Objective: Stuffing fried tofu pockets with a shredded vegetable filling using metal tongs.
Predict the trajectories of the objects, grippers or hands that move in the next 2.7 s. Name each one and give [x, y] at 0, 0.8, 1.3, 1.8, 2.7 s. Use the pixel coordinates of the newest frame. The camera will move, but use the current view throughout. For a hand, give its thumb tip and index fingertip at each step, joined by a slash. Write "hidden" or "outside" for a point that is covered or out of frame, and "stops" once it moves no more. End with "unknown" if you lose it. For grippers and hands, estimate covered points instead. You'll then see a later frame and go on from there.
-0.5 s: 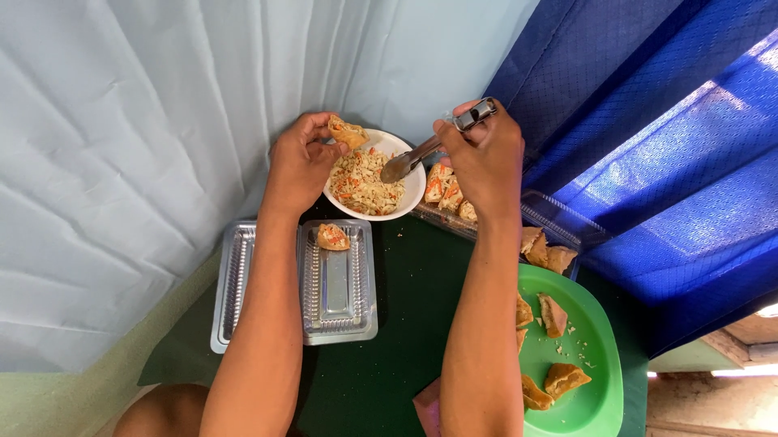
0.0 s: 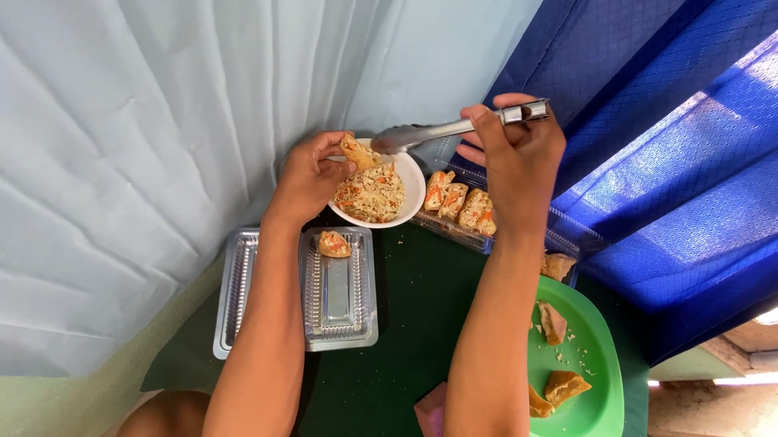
metal tongs: [459, 126] [462, 136] [433, 153] [468, 131] [435, 151]
right hand: [477, 105]/[497, 102] [475, 117]/[495, 113] [435, 138]/[451, 131] [488, 110]/[507, 107] [441, 133]/[460, 129]

